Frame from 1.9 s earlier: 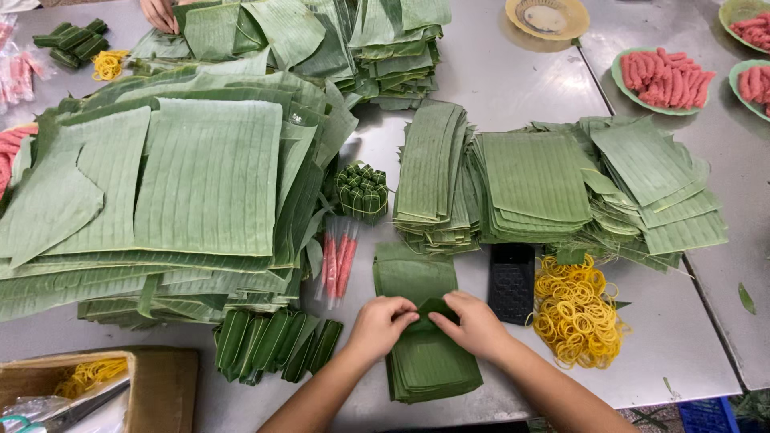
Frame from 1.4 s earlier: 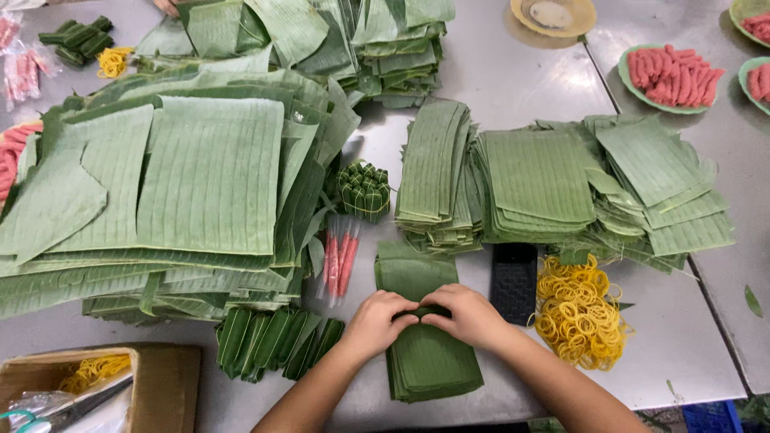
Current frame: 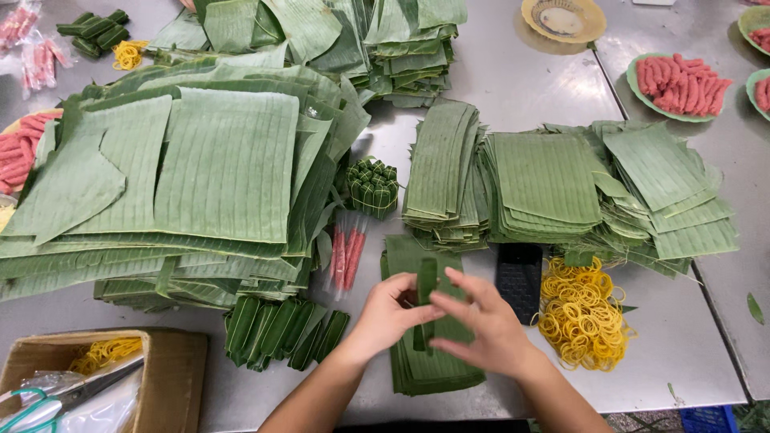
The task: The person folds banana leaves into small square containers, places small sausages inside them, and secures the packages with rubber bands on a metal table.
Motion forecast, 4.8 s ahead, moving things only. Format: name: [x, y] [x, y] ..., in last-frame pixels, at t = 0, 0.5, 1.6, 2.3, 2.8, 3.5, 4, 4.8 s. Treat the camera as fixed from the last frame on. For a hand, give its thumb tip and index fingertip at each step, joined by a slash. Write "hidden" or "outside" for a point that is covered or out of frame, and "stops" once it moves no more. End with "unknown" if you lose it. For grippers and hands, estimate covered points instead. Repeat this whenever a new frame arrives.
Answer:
folded banana leaf package: [426, 301] [441, 323] [455, 342] [452, 329] [445, 332] [444, 336] [415, 316] [429, 322]
yellow rubber band: hidden hidden hidden hidden hidden [467, 293] [420, 328] [437, 321]
left hand: [438, 311]/[437, 290] [434, 363]/[428, 285] [447, 376]/[454, 309] [455, 364]/[445, 292] [447, 368]/[440, 294] [440, 375]/[440, 297] [405, 316]/[422, 290] [435, 363]/[424, 282]
right hand: [438, 342]/[436, 297] [445, 359]/[438, 303] [460, 316]/[450, 308] outside [745, 243]/[758, 247] [476, 284]/[472, 300] [423, 361]/[426, 347] [437, 331]/[424, 301]

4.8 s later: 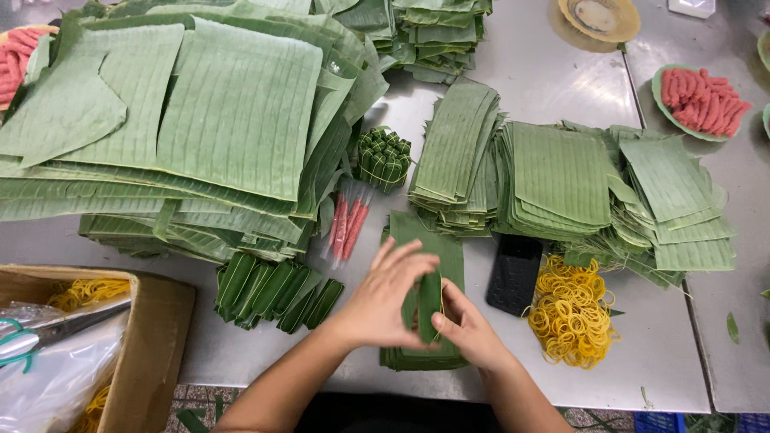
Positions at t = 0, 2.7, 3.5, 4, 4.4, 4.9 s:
banana leaf strip rolled into a package: hidden hidden [455, 227] [471, 180] [447, 147] [483, 241]
long pale banana leaf strip: hidden [437, 262] [454, 214] [476, 171] [495, 161] [492, 170]
left hand: [433, 346]/[433, 266] [301, 356]/[300, 350] [454, 223]/[455, 213] [449, 136]/[461, 141] [429, 127]/[436, 140] [456, 280]/[462, 275]
right hand: [436, 315]/[425, 285] [425, 255]/[422, 253] [485, 217]/[494, 205] [499, 162]/[513, 134] [500, 154]/[506, 145] [495, 232]/[499, 206]

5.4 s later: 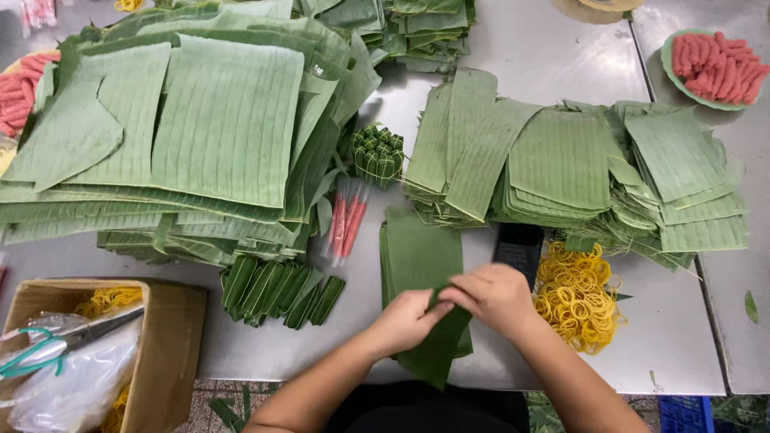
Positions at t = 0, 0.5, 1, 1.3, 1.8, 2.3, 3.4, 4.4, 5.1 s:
banana leaf strip rolled into a package: [443, 327] [446, 265] [417, 269] [417, 271] [422, 270] [421, 263] [423, 258] [416, 264] [419, 273]
plastic-wrapped pink sausage: hidden hidden hidden [365, 218] [415, 286] [423, 286] hidden hidden hidden
bunch of plastic-wrapped sausages: [346, 224] [346, 224] [356, 197] [376, 210] [360, 228] stops
left hand: [447, 305]/[444, 301] [419, 362]/[427, 320] [343, 204]/[334, 196] [374, 225]/[357, 220] [388, 274]/[399, 274] [411, 290]/[402, 293] [420, 279]/[417, 269] [399, 329]/[390, 320] [195, 288]/[177, 319]
right hand: [446, 296]/[451, 277] [494, 266]/[492, 254] [415, 309]/[402, 287] [412, 300]/[409, 274] [440, 303]/[441, 305] [440, 286]/[446, 282] [435, 278]/[429, 261] [426, 276]/[425, 258] [428, 286]/[426, 270]

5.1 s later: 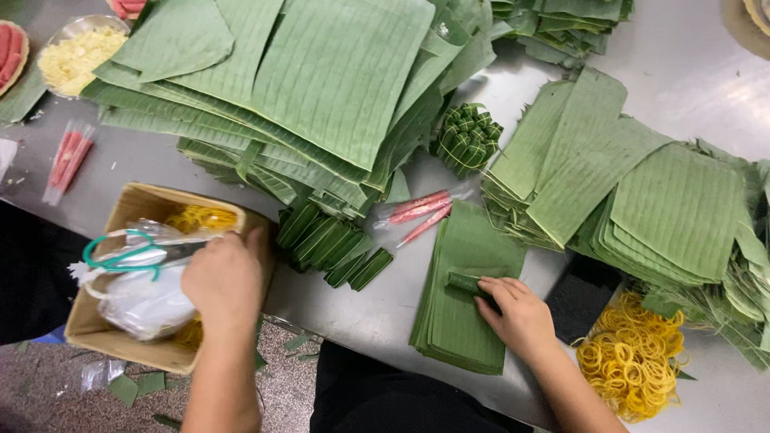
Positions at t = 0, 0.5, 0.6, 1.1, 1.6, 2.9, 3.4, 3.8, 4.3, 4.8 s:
banana leaf strip rolled into a package: [473, 284] [470, 286] [473, 289] [474, 303] [487, 286] [493, 257] [476, 282] [482, 298] [496, 301] [477, 314]
left hand: [256, 232]/[234, 256] [448, 338]/[449, 333] [456, 350]/[459, 341] [457, 346]/[468, 332] [477, 293]/[471, 282] [496, 266]/[494, 240] [491, 294]/[497, 260] [491, 303]/[499, 260] [481, 332]/[501, 257] [476, 310]/[500, 273]
right hand: [479, 300]/[483, 284] [479, 302]/[482, 286] [482, 304]/[486, 289] [482, 329]/[484, 304] [496, 300]/[508, 280] [511, 272]/[519, 244] [501, 305]/[517, 274] [478, 334]/[491, 283] [496, 331]/[503, 283] [475, 323]/[480, 287]

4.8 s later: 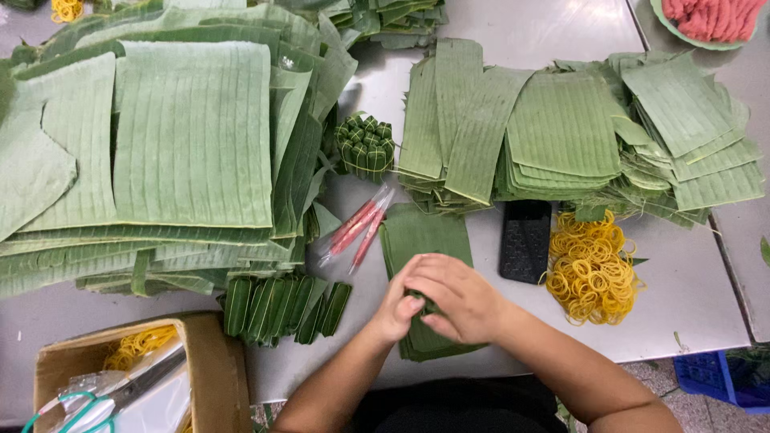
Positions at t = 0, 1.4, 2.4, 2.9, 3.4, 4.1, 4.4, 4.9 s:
banana leaf strip rolled into a package: [423, 303] [461, 306] [421, 291] [364, 261] [404, 275] [331, 315] [299, 305] hidden
bunch of dark green leaf packages: [288, 309] [288, 309] [288, 309] [288, 309] [288, 309] [288, 309] [284, 297] [328, 293]
yellow rubber band: hidden hidden [434, 277] [397, 286] [403, 276] hidden hidden hidden
left hand: [420, 301]/[434, 254] [474, 333]/[452, 261] [428, 322]/[413, 246] [366, 271]/[377, 228] [420, 304]/[383, 239] [341, 355]/[323, 281] [288, 333]/[262, 281] [295, 296]/[276, 274]
right hand: [421, 315]/[410, 280] [492, 273]/[470, 267] [450, 310]/[444, 306] [433, 345]/[432, 332] [426, 295]/[407, 278] [378, 273]/[367, 280] [336, 303]/[338, 272] [308, 290]/[309, 264]

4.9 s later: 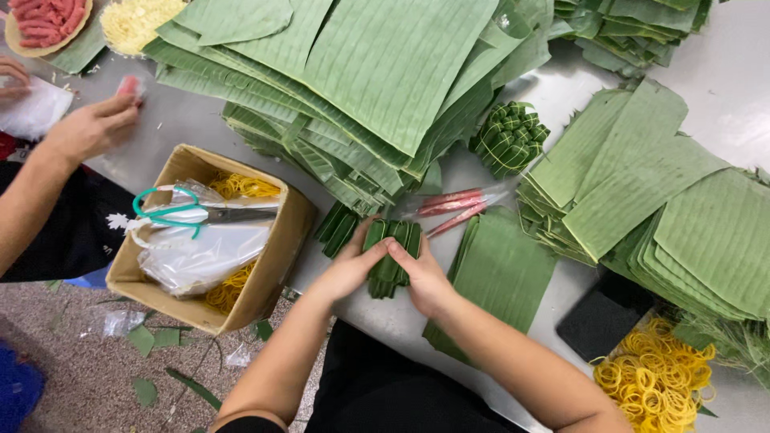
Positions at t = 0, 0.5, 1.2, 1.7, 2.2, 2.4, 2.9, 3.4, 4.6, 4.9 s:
bunch of dark green leaf packages: [391, 255] [391, 258] [468, 283] [364, 345] [356, 322] [356, 321] [359, 319] [361, 315] [372, 297] [366, 304]
yellow rubber band: hidden hidden hidden hidden hidden hidden hidden [724, 344] [355, 319] [354, 322]
left hand: [386, 241]/[374, 213] [388, 255]/[359, 219] [470, 332]/[449, 220] [387, 380]/[334, 303] [367, 343]/[303, 304] [369, 340]/[301, 304] [372, 339]/[304, 303] [373, 340]/[304, 302] [377, 321]/[310, 284] [375, 321]/[309, 295]
right hand: [396, 243]/[401, 222] [385, 273]/[404, 218] [462, 328]/[504, 242] [398, 371]/[342, 294] [364, 326]/[321, 280] [479, 300]/[463, 267] [679, 339]/[694, 339] [720, 325]/[722, 319] [387, 320]/[384, 315] [330, 258]/[327, 252]

